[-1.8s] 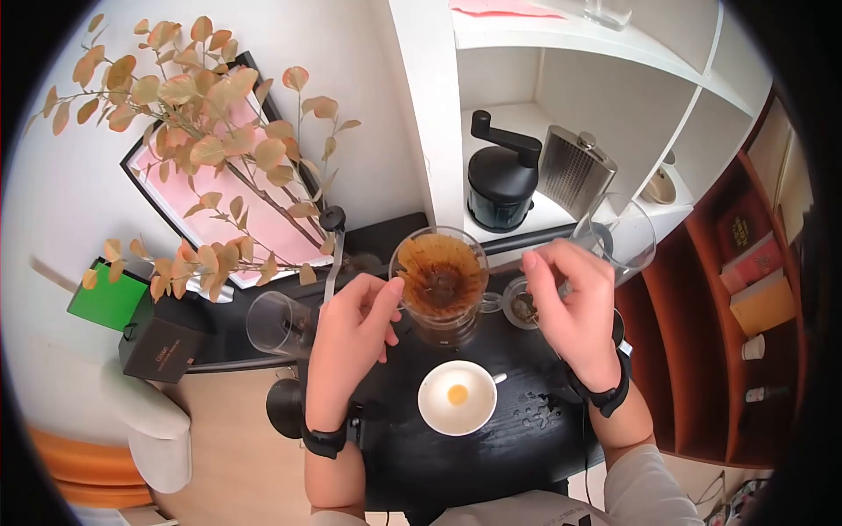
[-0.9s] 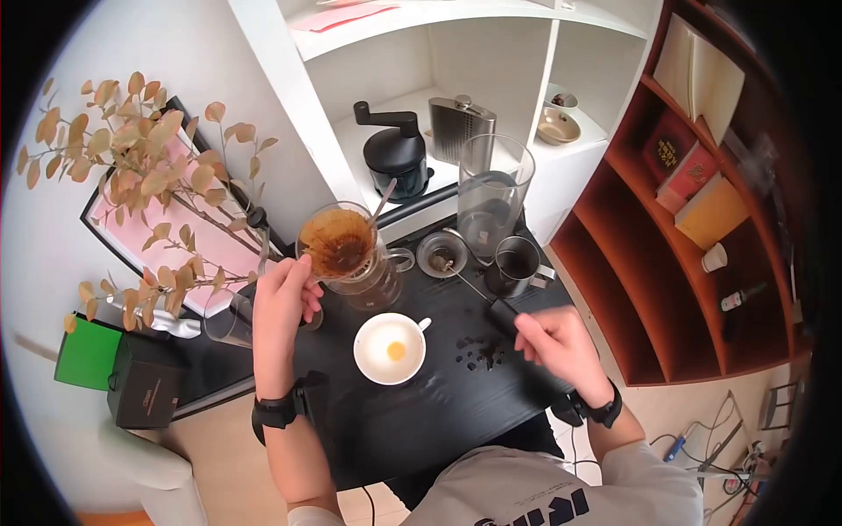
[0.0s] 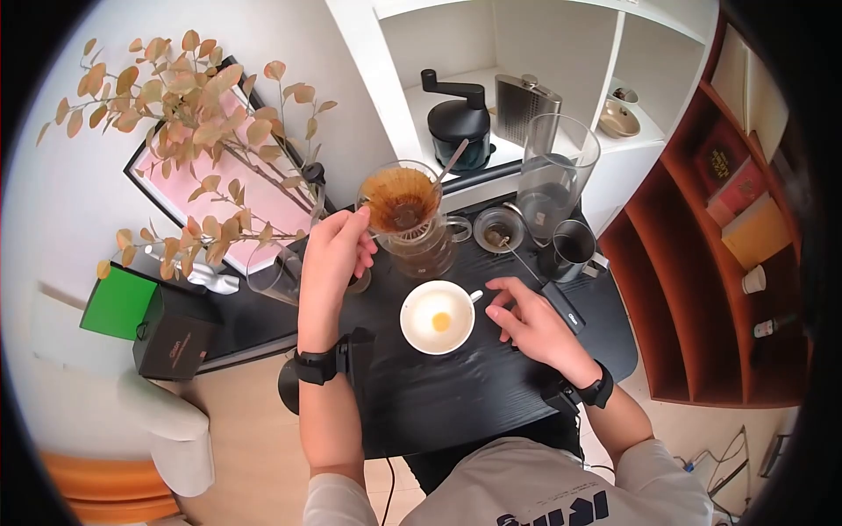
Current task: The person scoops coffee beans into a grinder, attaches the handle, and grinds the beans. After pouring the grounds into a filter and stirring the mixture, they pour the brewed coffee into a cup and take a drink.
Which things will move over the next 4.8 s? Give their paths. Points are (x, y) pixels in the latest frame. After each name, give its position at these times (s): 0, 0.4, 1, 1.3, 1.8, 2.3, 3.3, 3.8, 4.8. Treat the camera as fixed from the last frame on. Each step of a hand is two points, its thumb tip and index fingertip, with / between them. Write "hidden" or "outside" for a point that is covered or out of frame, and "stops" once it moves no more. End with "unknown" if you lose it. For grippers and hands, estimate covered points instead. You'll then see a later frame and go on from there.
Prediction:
clear coffee dripper with paper filter: (399, 200) (400, 196) (401, 196) (405, 165) (393, 264) (400, 305) (411, 301) (408, 302) (404, 301)
long metal spoon: (446, 168) (446, 168) (446, 168) (461, 128) (467, 219) (446, 274) (455, 274) (452, 272) (435, 257)
ribbed glass coffee server: (424, 249) (424, 249) (425, 248) (435, 232) (526, 257) (513, 328) (480, 318) (469, 321) (434, 326)
left hand: (366, 207)/(366, 236) (365, 204)/(366, 232) (364, 202)/(365, 231) (352, 178)/(356, 214) (333, 274)/(346, 315) (366, 319)/(372, 348) (376, 312)/(383, 336) (369, 313)/(379, 339) (365, 308)/(378, 335)
right hand: (487, 311)/(490, 288) (465, 245)/(467, 217) (454, 238)/(469, 254) (471, 220)/(489, 241) (591, 256)/(601, 287) (560, 319)/(587, 324) (507, 304)/(528, 297) (489, 300)/(511, 295) (458, 310)/(471, 307)

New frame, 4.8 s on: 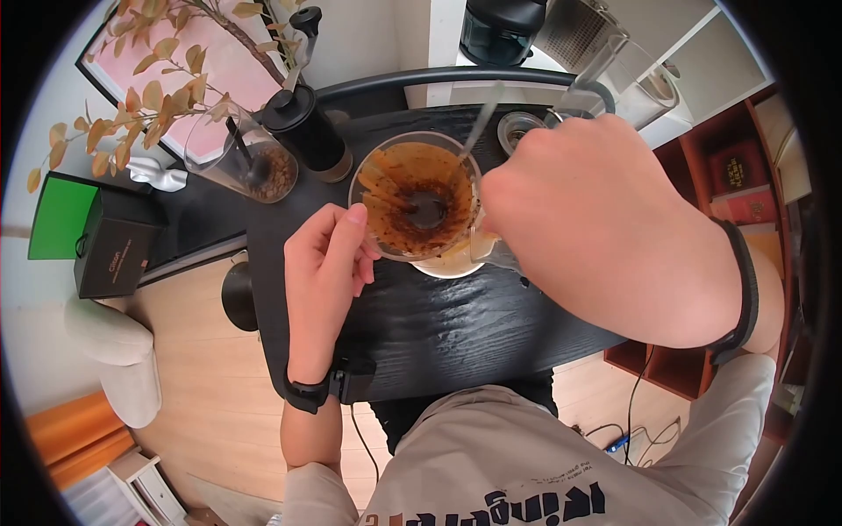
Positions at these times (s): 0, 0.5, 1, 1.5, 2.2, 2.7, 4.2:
clear coffee dripper with paper filter: (416, 197) (406, 195) (395, 194) (384, 193) (407, 174) (485, 129) (427, 59)
long metal spoon: (468, 145) (390, 142) (386, 142) (383, 140) (388, 128) (456, 44) (412, 21)
ribbed glass coffee server: (493, 243) (461, 250) (447, 253) (510, 260) (572, 269) (598, 286) (439, 139)
left hand: (356, 201)/(368, 243) (350, 202)/(365, 246) (347, 203)/(361, 245) (344, 203)/(357, 244) (336, 187)/(354, 226) (345, 122)/(363, 202) (363, 57)/(371, 103)
right hand: (520, 225)/(543, 225) (535, 230)/(539, 234) (522, 227)/(537, 234) (515, 241)/(522, 243) (589, 239)/(614, 234) (630, 255)/(639, 250) (481, 120)/(501, 140)

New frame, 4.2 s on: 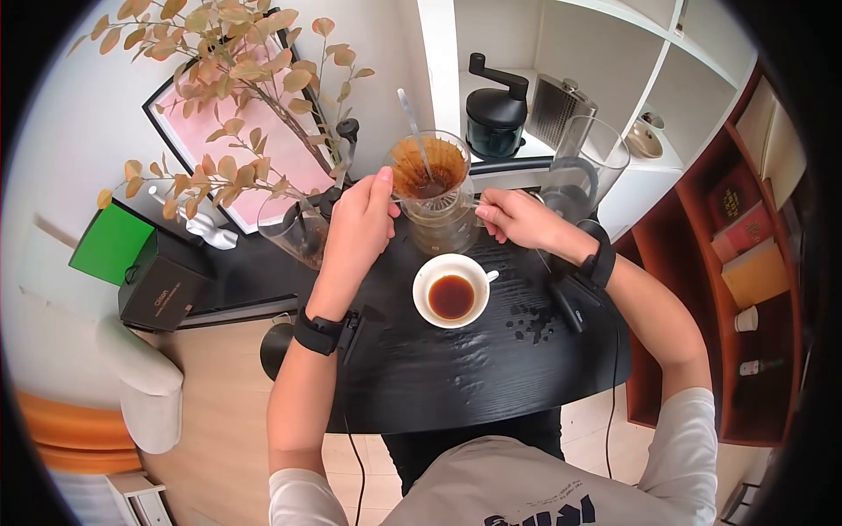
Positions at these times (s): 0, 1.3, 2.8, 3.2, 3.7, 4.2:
long metal spoon: (418, 138) (439, 140) stops
white coffee cup: (451, 291) (451, 291) (459, 313) stops
left hand: (386, 169)/(394, 200) (408, 310)/(401, 276) (437, 365)/(435, 279) (438, 373)/(440, 280) (428, 343)/(432, 279) (429, 335)/(433, 284)
right hand: (474, 209)/(491, 222) (507, 283)/(504, 264) (501, 308)/(505, 322) (504, 310)/(508, 324) stops

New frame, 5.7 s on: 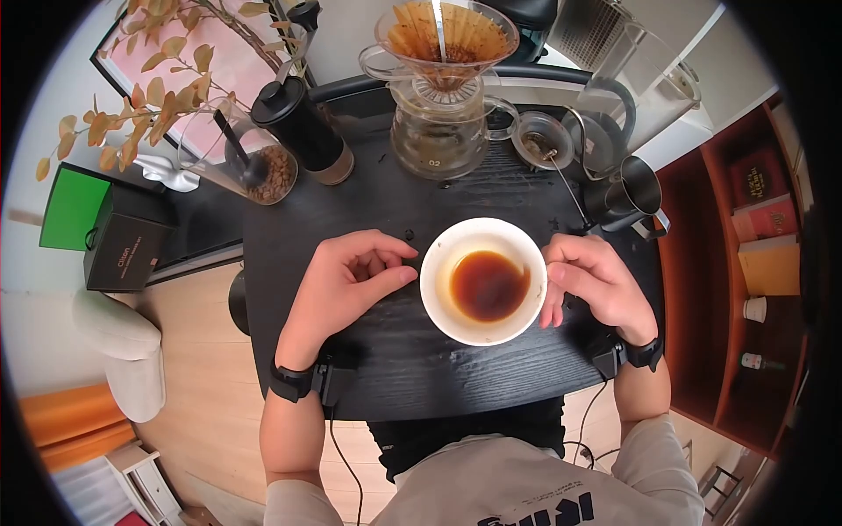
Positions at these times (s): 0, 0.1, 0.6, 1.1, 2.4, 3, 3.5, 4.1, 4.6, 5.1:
white coffee cup: (483, 281) (482, 277) (481, 286) (471, 293) (480, 290) (481, 292) (487, 284) (488, 261) (484, 271) (485, 276)
left hand: (410, 275)/(413, 257) (411, 276)/(414, 257) (414, 294)/(417, 272) (414, 315)/(418, 278) (398, 257)/(386, 268) (396, 263)/(389, 249) (399, 260)/(398, 236) stops
right hand: (545, 268)/(546, 288) (548, 267)/(547, 287) (546, 269)/(546, 290) (535, 277)/(536, 296) (545, 273)/(553, 301) (547, 274)/(555, 300) (553, 266)/(556, 291) (558, 252)/(556, 276) (553, 261)/(555, 286) (554, 262)/(556, 287)

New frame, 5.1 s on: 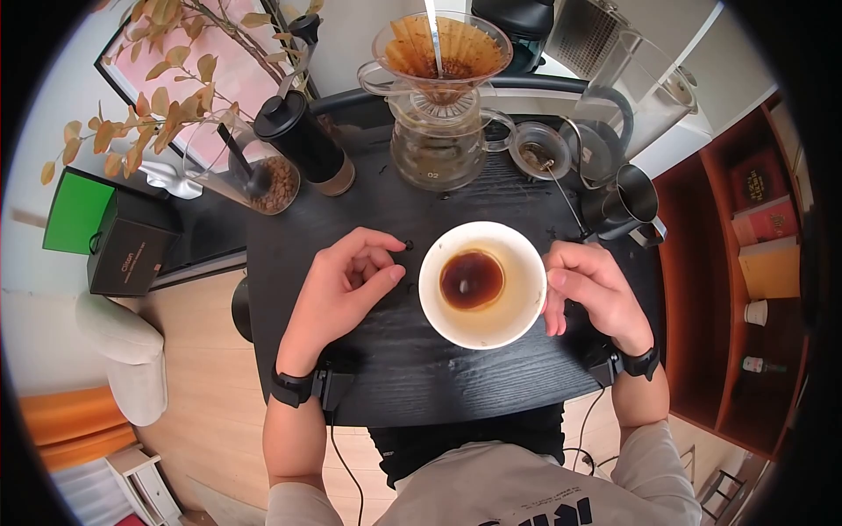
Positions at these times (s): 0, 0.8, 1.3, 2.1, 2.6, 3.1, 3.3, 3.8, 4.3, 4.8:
white coffee cup: (482, 285) (484, 295) (486, 291) (486, 294) (487, 304) (490, 305) (491, 299) (494, 294) (529, 283) (713, 212)
left hand: (401, 270)/(399, 248) (399, 269)/(397, 247) (397, 269)/(396, 247) (398, 270)/(398, 249) (398, 272)/(398, 251) (396, 272)/(396, 252) (397, 272)/(398, 252) (397, 277)/(396, 257) (406, 286)/(405, 265) (405, 288)/(404, 266)
right hand: (549, 271)/(551, 296) (548, 275)/(553, 301) (551, 273)/(554, 297) (552, 276)/(555, 301) (551, 281)/(554, 305) (556, 281)/(558, 304) (558, 278)/(563, 303) (564, 273)/(568, 303) (603, 285)/(597, 306) (748, 261)/(732, 277)

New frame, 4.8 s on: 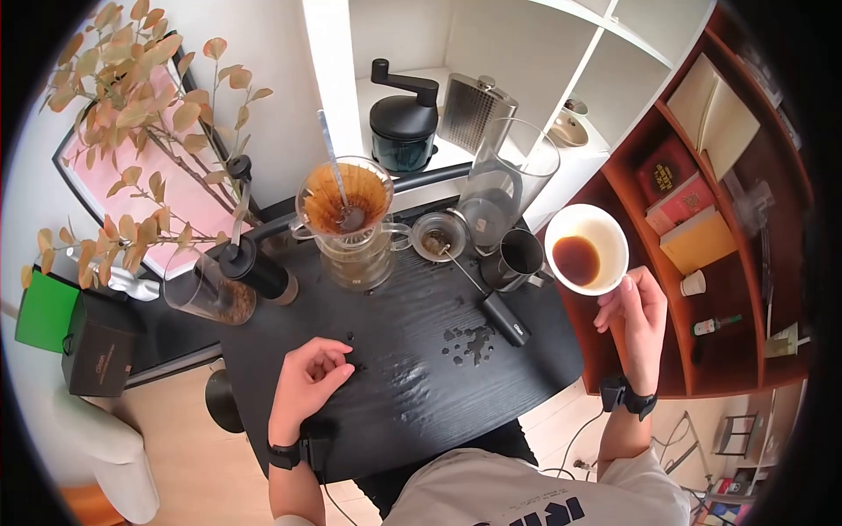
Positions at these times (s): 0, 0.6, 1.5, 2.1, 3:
white coffee cup: (585, 249) (568, 230) (560, 233) (553, 238) (555, 237)
right hand: (627, 275)/(615, 291) (597, 258)/(591, 270) (580, 269)/(582, 271) (561, 276)/(566, 275) (564, 275)/(569, 278)

